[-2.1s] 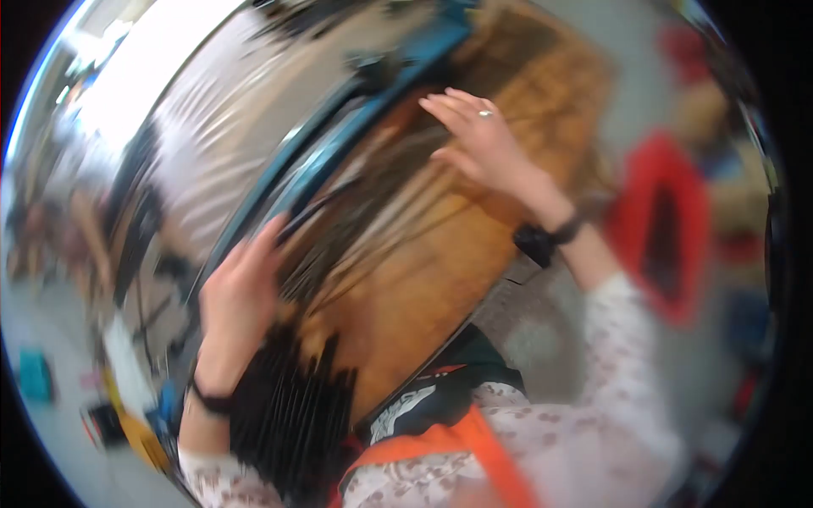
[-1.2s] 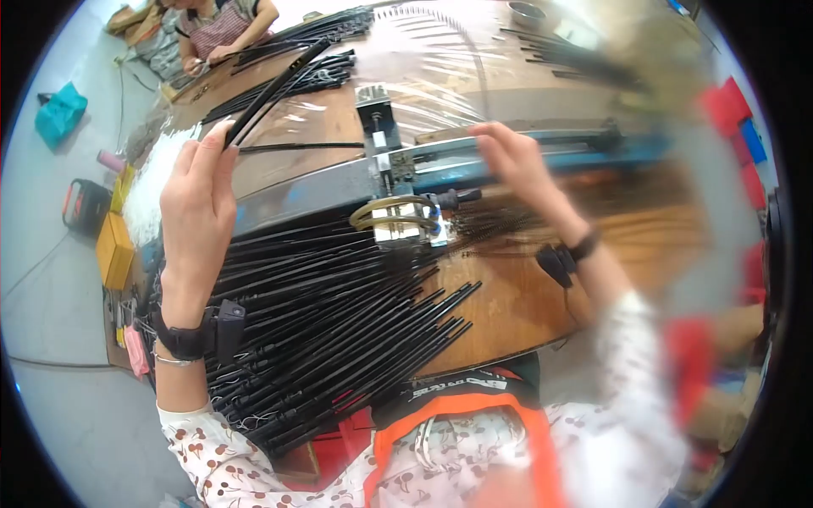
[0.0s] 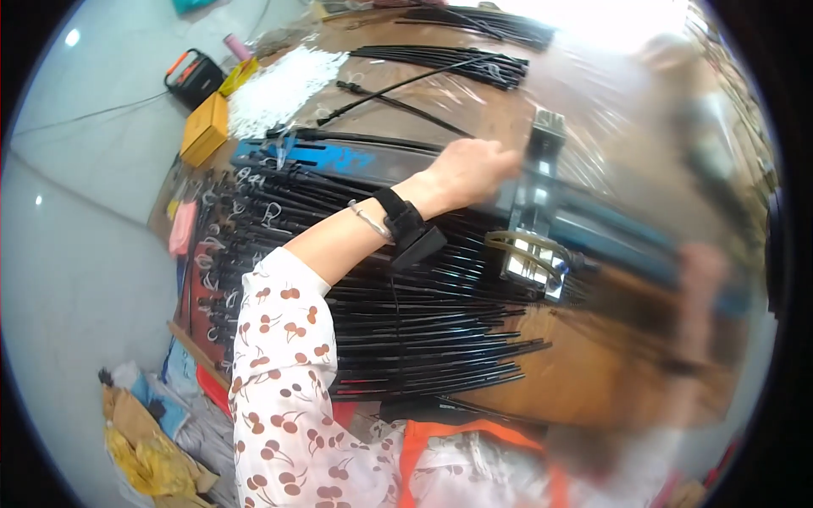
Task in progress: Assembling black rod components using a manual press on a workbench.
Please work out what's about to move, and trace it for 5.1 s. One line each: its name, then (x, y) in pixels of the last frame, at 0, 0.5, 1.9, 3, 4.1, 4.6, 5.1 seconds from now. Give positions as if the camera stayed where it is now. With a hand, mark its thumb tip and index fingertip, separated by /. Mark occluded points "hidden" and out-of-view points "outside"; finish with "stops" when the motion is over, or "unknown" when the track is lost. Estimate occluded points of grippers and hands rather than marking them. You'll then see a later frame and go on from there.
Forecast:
black umbrella shaft rod: (413, 147) (406, 158) (434, 119) stops
black umbrella shaft rod: hidden hidden hidden (476, 334) (613, 258) (594, 249) (549, 225)
long metal coil spring: hidden hidden (607, 315) (650, 360) (694, 350) (690, 340) (676, 330)
left hand: (500, 172)/(503, 169) (506, 183)/(496, 181) (435, 324)/(426, 318) (490, 347)/(493, 336) (616, 263)/(633, 261) (596, 262)/(620, 258) (554, 234)/(588, 231)
right hand: (688, 251)/(689, 247) (674, 264)/(677, 248) (571, 326)/(572, 326) (551, 369)/(552, 349) (662, 302)/(679, 284) (642, 312)/(662, 290) (623, 288)/(643, 266)

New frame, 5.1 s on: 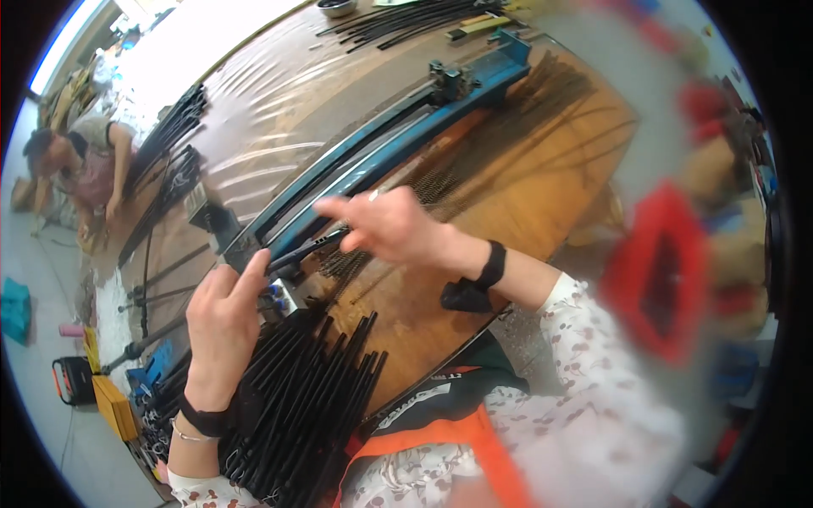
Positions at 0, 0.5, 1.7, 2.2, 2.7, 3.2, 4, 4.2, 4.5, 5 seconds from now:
black umbrella shaft rod: (222, 292) (141, 339) (194, 300) (202, 295) (196, 280) (152, 302) (172, 316) stops
black umbrella shaft rod: hidden hidden hidden hidden hidden hidden (283, 380) (243, 357) (138, 312) (169, 366)
long metal coil spring: (438, 178) (165, 156) hidden (291, 183) hidden hidden hidden hidden hidden hidden
long metal coil spring: hidden hidden hidden hidden hidden (413, 238) (430, 226) (408, 211) (207, 173) (127, 210)
left hand: (240, 284)/(249, 255) (126, 361)/(114, 344) (226, 262)/(224, 266) (222, 265)/(218, 271) (218, 263)/(213, 269) (173, 299)/(172, 290) (287, 369)/(281, 352) (240, 360)/(237, 341) (122, 347)/(113, 330) (143, 390)/(131, 376)
right hand: (344, 228)/(328, 198) (219, 246)/(215, 240) (418, 102)/(420, 98) (375, 225)/(355, 216) (333, 244)/(320, 233) (394, 292)/(382, 287) (347, 292)/(331, 284) (335, 270)/(314, 249) (331, 181)/(324, 178) (207, 260)/(208, 251)

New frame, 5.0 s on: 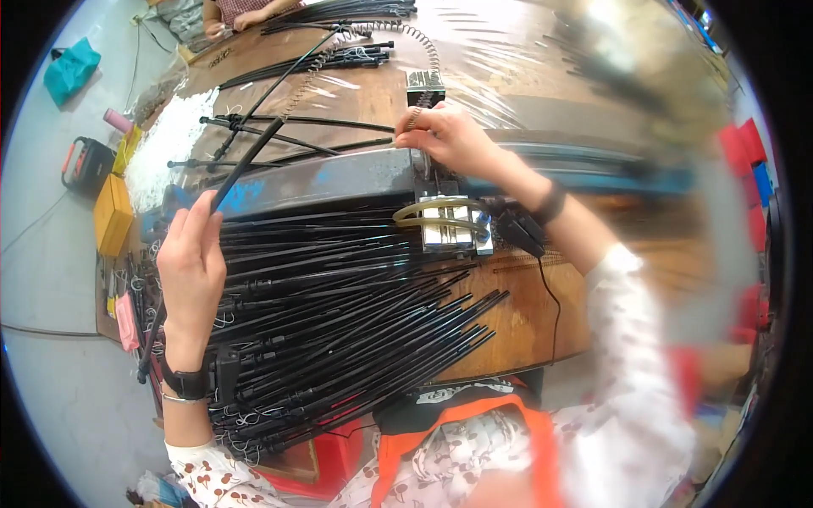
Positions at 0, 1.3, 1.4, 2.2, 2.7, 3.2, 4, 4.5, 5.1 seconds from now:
black umbrella shaft rod: (210, 210) (298, 170) (295, 171) (269, 156) (263, 165) (263, 165) (263, 165) hidden hidden
black umbrella shaft rod: hidden hidden hidden hidden (382, 290) (264, 118) (223, 190) (288, 168) (304, 165)
long metal coil spring: hidden hidden hidden (566, 239) (584, 257) (523, 71) (396, 86) hidden hidden
left hand: (212, 215)/(211, 187) (400, 156)/(391, 157) (400, 155)/(391, 157) (369, 145)/(363, 142) (392, 289)/(412, 264) (266, 134)/(279, 101) (233, 192)/(234, 166) (394, 159)/(394, 154) (404, 153)/(390, 155)
right hand: (398, 139)/(401, 132) (578, 179)/(569, 159) (573, 188)/(565, 171) (503, 240)/(507, 230) (502, 270)/(501, 252) (550, 177)/(542, 164) (478, 131)/(475, 128) (606, 157)/(605, 152) (559, 198)/(561, 181)

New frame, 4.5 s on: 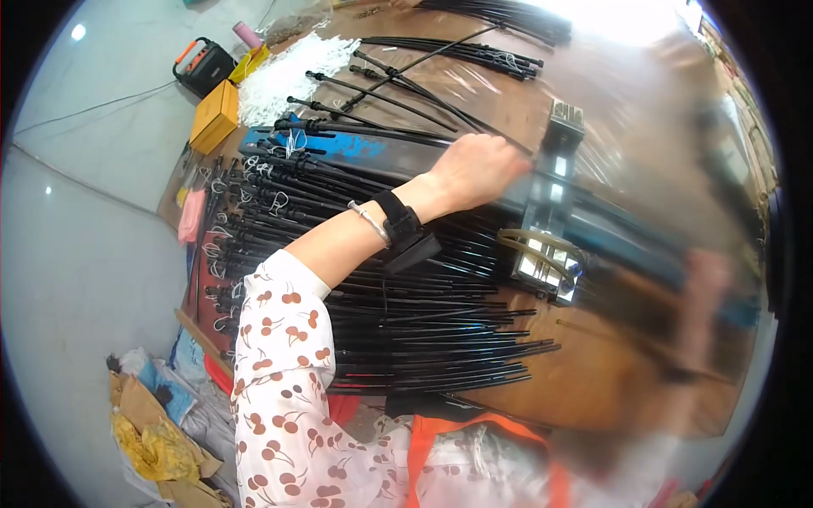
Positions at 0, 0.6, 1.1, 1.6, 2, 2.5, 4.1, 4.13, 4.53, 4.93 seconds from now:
black umbrella shaft rod: (413, 138) (430, 142) (460, 153) (437, 137) hidden hidden hidden hidden hidden hidden
black umbrella shaft rod: hidden hidden hidden hidden (472, 289) (367, 55) (420, 136) (418, 133) (448, 143) (465, 145)
long metal coil spring: hidden hidden hidden (639, 321) (656, 347) (680, 129) hidden hidden (603, 188) hidden
left hand: (514, 172)/(515, 168) (525, 171)/(512, 167) (523, 171)/(513, 167) (458, 204)/(484, 184) (483, 296)/(520, 283) (366, 74)/(374, 44) (531, 171)/(520, 165) (531, 170)/(520, 164) (521, 170)/(510, 167) (511, 163)/(506, 160)
right hand: (695, 256)/(697, 251) (643, 277)/(651, 262) (598, 280)/(603, 267) (555, 310)/(561, 302) (578, 326)/(596, 300) (595, 184)/(591, 176) (691, 257)/(694, 248) (691, 257)/(693, 247) (625, 292)/(631, 274) (591, 272)/(599, 253)

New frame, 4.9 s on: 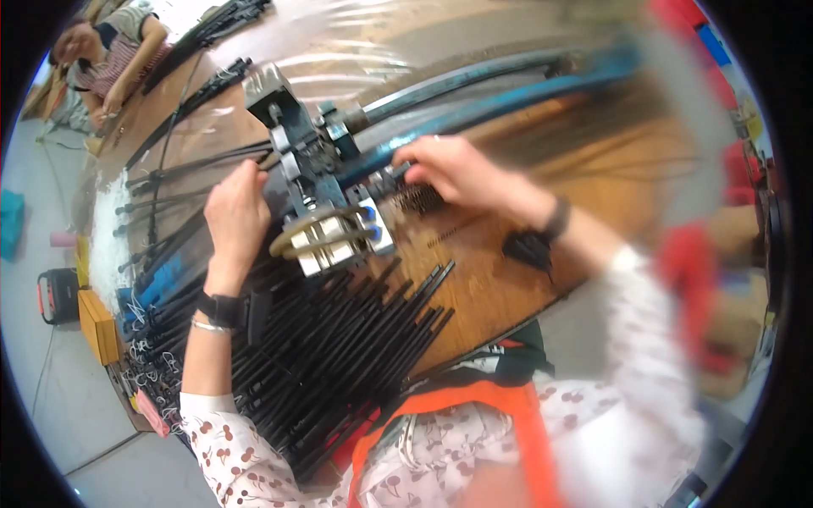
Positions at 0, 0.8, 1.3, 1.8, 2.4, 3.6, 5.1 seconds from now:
black umbrella shaft rod: hidden (313, 370) (376, 334) (400, 161) (407, 144) (455, 173) (372, 235)
long metal coil spring: hidden (490, 201) (557, 200) (605, 133) (594, 126) (610, 164) (592, 166)
left hand: (262, 173)/(256, 175) (335, 326)/(328, 328) (409, 305)/(401, 305) (392, 168)/(435, 128) (428, 144)/(448, 121) (457, 183)/(474, 157) (376, 240)/(410, 192)
right hand: (415, 179)/(404, 158) (422, 254)/(421, 245) (450, 277)/(430, 258) (522, 131)/(524, 100) (546, 112)/(554, 101) (669, 171)/(667, 163) (490, 186)/(497, 162)

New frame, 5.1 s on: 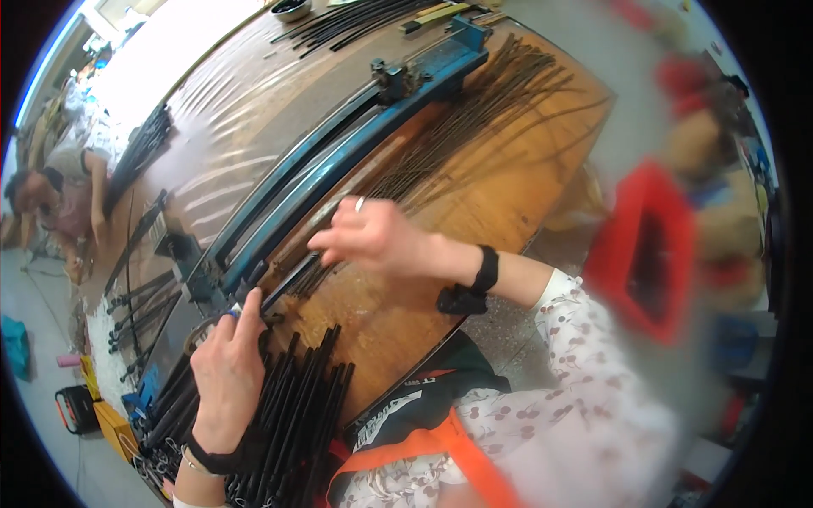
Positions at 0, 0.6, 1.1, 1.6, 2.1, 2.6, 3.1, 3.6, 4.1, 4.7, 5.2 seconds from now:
black umbrella shaft rod: (235, 333) (110, 343) (141, 409) (154, 356) (159, 345) (164, 330) (166, 323) (151, 346) (151, 346) hidden hidden
black umbrella shaft rod: hidden hidden hidden hidden hidden hidden hidden hidden (264, 423) (278, 409) (260, 376)
long metal coil spring: (426, 190) (174, 169) (96, 253) (138, 238) (184, 224) (231, 213) hidden hidden hidden hidden hidden
long metal coil spring: hidden hidden hidden hidden hidden hidden hidden (352, 224) (383, 258) (395, 270) (460, 222)
left hand: (246, 333)/(252, 293) (112, 348)/(102, 335) (136, 411)/(124, 399) (172, 327)/(168, 316) (194, 292)/(192, 289) (192, 288)/(191, 291) (189, 291)/(185, 297) (200, 353)/(191, 349) (274, 396)/(265, 396) (296, 384)/(290, 377) (278, 360)/(278, 339)
right hand: (323, 259)/(316, 239) (304, 196)/(295, 189) (181, 287)/(185, 280) (339, 109)/(337, 108) (351, 108)/(350, 104) (327, 226)/(308, 214) (295, 258)/(289, 246) (333, 267)/(330, 262) (330, 308)/(326, 303) (318, 350)/(309, 337) (337, 313)/(312, 295)

